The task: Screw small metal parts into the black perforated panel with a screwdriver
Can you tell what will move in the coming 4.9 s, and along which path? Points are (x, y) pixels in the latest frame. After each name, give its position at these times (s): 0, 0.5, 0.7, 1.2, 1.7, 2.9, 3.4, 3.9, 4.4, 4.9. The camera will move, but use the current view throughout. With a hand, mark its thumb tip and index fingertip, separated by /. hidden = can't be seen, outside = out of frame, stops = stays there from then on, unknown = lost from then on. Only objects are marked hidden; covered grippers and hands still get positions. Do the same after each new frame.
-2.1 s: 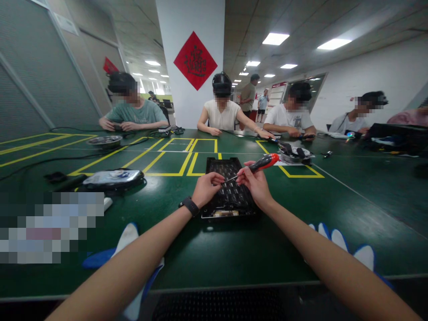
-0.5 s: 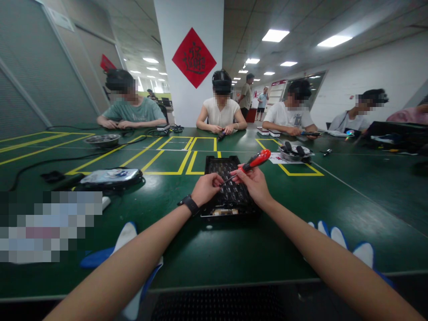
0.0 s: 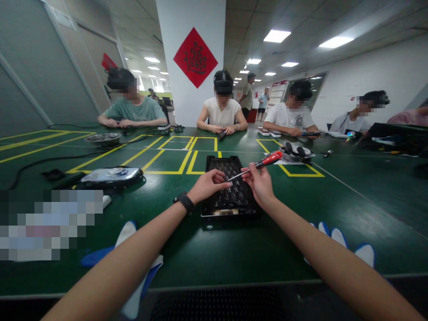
red and black screwdriver: (259, 165) (257, 165) (254, 167) (256, 165) (253, 167) (257, 172) (256, 172) (257, 163) (246, 161) (246, 163)
left hand: (228, 184)/(225, 178) (233, 180)/(237, 200) (233, 181)/(237, 202) (233, 183)/(236, 204) (236, 187)/(237, 206) (238, 190)/(240, 206) (233, 183)/(240, 198) (241, 196)/(237, 197) stops
right hand: (254, 164)/(252, 166) (255, 164)/(249, 169) (253, 165)/(248, 170) (254, 165)/(248, 170) (251, 166)/(246, 171) (258, 165)/(254, 171) (257, 165)/(253, 171) (256, 163)/(249, 166) (249, 166)/(242, 163) (249, 166)/(240, 165)

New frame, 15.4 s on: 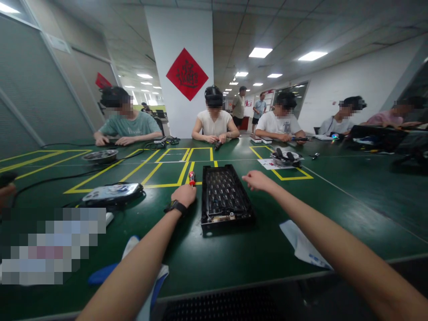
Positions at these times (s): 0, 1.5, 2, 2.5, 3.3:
black perforated panel: (225, 194) (328, 195) (322, 194) (324, 195) (328, 195)
right hand: (242, 176)/(246, 182) (346, 191)/(348, 195) (349, 215)/(350, 219) unknown

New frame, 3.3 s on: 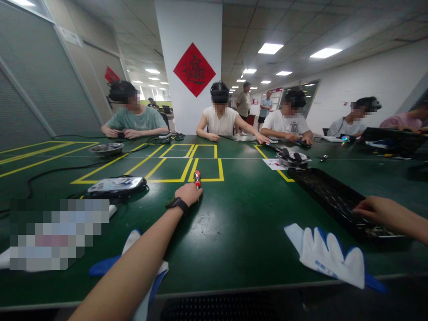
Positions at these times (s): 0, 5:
black perforated panel: (338, 200) (311, 195)
right hand: (353, 210)/(356, 214) (325, 186)/(332, 192)

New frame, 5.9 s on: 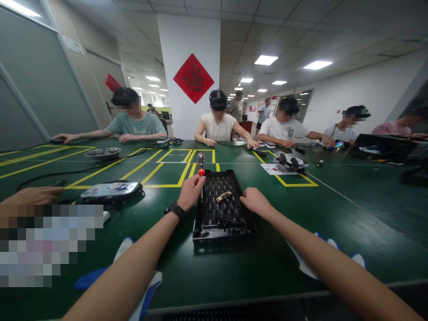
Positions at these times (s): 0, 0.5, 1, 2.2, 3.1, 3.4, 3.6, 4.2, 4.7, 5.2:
red and black screwdriver: (201, 172) (244, 180) (249, 194) hidden (248, 195) stops
small brass metal part: (224, 196) (224, 196) (224, 196) (218, 198) (217, 225) stops
left hand: (204, 177)/(201, 187) (227, 187)/(223, 197) (205, 188)/(206, 181) (202, 189)/(205, 183) (203, 188)/(206, 181) (203, 188)/(207, 182) (203, 188)/(207, 183) (204, 188)/(208, 184) (204, 188)/(208, 180) (203, 188)/(205, 179)
right hand: (243, 195)/(246, 199) (243, 173)/(239, 183) (245, 193)/(252, 199) (224, 203)/(222, 195) (225, 227)/(224, 224) stops

